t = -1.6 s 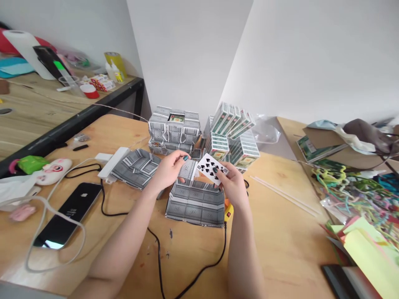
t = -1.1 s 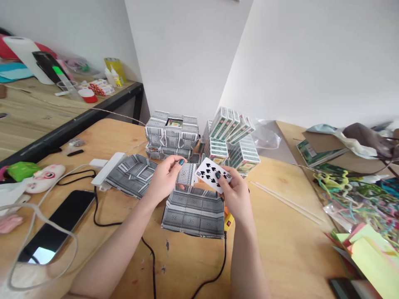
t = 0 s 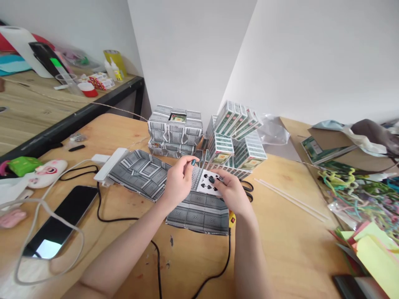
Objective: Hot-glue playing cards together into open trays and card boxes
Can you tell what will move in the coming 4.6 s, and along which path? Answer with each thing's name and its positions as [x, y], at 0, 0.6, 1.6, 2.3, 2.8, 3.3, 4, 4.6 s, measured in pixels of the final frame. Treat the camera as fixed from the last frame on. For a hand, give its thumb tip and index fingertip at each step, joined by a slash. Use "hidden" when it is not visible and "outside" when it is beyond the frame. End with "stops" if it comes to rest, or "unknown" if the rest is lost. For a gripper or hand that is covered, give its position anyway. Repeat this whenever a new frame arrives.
ten of spades playing card: [209, 182] [211, 179] [212, 179] [199, 163] [200, 166] [201, 170] hidden hidden
folded gray card sleeve: [195, 177] [198, 172] [197, 169] [181, 157] [182, 160] [185, 164] [198, 171] [199, 171]
folded gray card sleeve: hidden hidden hidden [218, 169] [218, 171] [218, 175] [218, 177] [216, 179]
left hand: [192, 164]/[198, 161] [162, 173]/[157, 165] [200, 171]/[202, 174] [185, 157]/[183, 152] [186, 160]/[185, 155] [189, 163]/[186, 164] [202, 168]/[197, 171] [198, 167]/[200, 160]
right hand: [211, 180]/[205, 175] [212, 179]/[214, 178] [209, 177]/[213, 175] [224, 172]/[225, 159] [221, 173]/[223, 164] [221, 176]/[220, 165] [221, 175]/[220, 165] [208, 186]/[210, 164]

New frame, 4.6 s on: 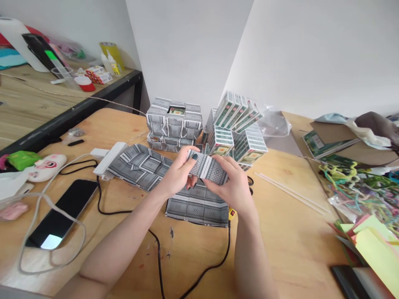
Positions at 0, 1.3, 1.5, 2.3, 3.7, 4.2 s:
folded gray card sleeve: [198, 164] [198, 160] [197, 160] [145, 163] hidden hidden
folded gray card sleeve: hidden hidden [132, 149] [137, 147] [180, 154] [185, 155]
left hand: [197, 159]/[199, 153] [140, 159]/[142, 151] [129, 153]/[131, 147] [132, 150]/[135, 145] [173, 154]/[175, 154] [179, 154]/[180, 156]
right hand: [207, 179]/[209, 156] [207, 173]/[213, 156] [207, 174]/[212, 156] [148, 173]/[157, 158] [205, 160]/[208, 162] [206, 161]/[210, 161]

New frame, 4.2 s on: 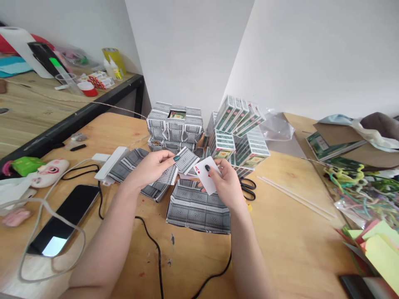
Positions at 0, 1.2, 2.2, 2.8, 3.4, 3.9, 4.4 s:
ace of diamonds playing card: [208, 175] [209, 178] [194, 153] [195, 152] [202, 168] [201, 172] [200, 173]
folded gray card sleeve: [186, 160] [199, 167] [179, 149] [178, 150] [184, 168] stops
folded gray card sleeve: hidden hidden [208, 159] [212, 159] [219, 173] [219, 177] [216, 177]
left hand: [180, 159]/[181, 161] [192, 166]/[194, 170] [172, 154]/[172, 154] [174, 155]/[172, 158] [187, 169]/[187, 173] [188, 167]/[185, 174] [189, 164]/[183, 174]
right hand: [207, 166]/[211, 167] [207, 169]/[207, 168] [213, 166]/[216, 166] [216, 165]/[220, 164] [216, 169]/[213, 159] [214, 172]/[210, 163] [210, 171]/[209, 163]

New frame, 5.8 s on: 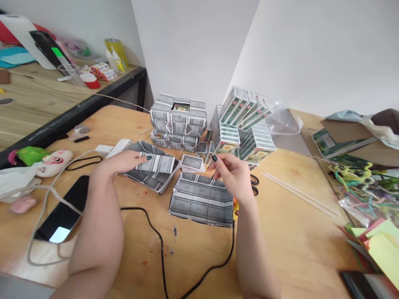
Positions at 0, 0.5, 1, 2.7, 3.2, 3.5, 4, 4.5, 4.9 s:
gray-backed playing card: hidden hidden hidden hidden [189, 153] [198, 155] [206, 162] [202, 159] [206, 159]
folded gray card sleeve: hidden hidden hidden hidden hidden [159, 158] [159, 156] [170, 159] [179, 163]
left hand: [148, 160]/[138, 166] [154, 161]/[151, 161] [147, 172]/[154, 156] [158, 174]/[150, 165] [162, 176]/[147, 153] [157, 173]/[152, 160] [156, 169]/[158, 166] unknown
right hand: [216, 160]/[212, 162] [215, 161]/[211, 163] [211, 163]/[208, 166] [192, 162]/[191, 157] [192, 160]/[191, 150] [194, 165]/[200, 149] [208, 166]/[209, 165] [208, 162]/[210, 158] [213, 161]/[212, 156]

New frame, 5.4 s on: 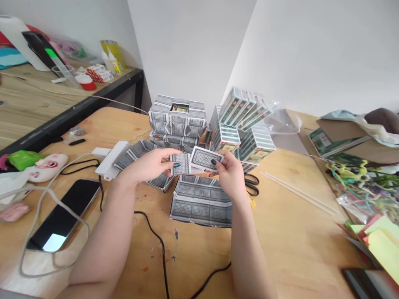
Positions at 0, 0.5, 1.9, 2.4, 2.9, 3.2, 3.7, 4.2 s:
gray-backed playing card: [207, 159] [209, 157] [205, 168] [212, 161] [212, 161] [210, 161] [213, 159] [207, 164]
folded gray card sleeve: [180, 164] [181, 160] [194, 163] [196, 153] [196, 153] [191, 159] [193, 159] [188, 165]
left hand: [175, 164]/[183, 155] [178, 162]/[186, 151] [190, 149]/[193, 148] [160, 178]/[154, 172] [159, 175]/[154, 157] [145, 157]/[144, 147] [190, 146]/[200, 154] [197, 157]/[194, 159]
right hand: [216, 162]/[214, 156] [217, 161]/[215, 156] [207, 169]/[204, 168] [215, 163]/[212, 158] [214, 163]/[213, 158] [212, 161]/[214, 163] [211, 157]/[211, 156] [203, 169]/[208, 154]

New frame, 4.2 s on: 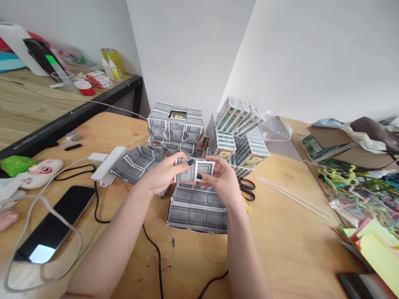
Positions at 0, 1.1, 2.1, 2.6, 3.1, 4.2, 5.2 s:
gray-backed playing card: [204, 170] [192, 163] [193, 171] [194, 171] hidden hidden hidden
folded gray card sleeve: [186, 171] [173, 164] [176, 168] [185, 170] [193, 175] [188, 171] [174, 155]
folded gray card sleeve: hidden [210, 164] [210, 174] [205, 174] [204, 176] [208, 174] [194, 165]
left hand: [194, 163]/[191, 165] [180, 153]/[181, 156] [180, 159]/[180, 165] [187, 156]/[185, 165] [194, 157]/[193, 168] [193, 159]/[194, 164] [170, 154]/[170, 139]
right hand: [201, 175]/[206, 160] [214, 168]/[222, 158] [209, 170]/[201, 160] [207, 169]/[199, 160] unknown

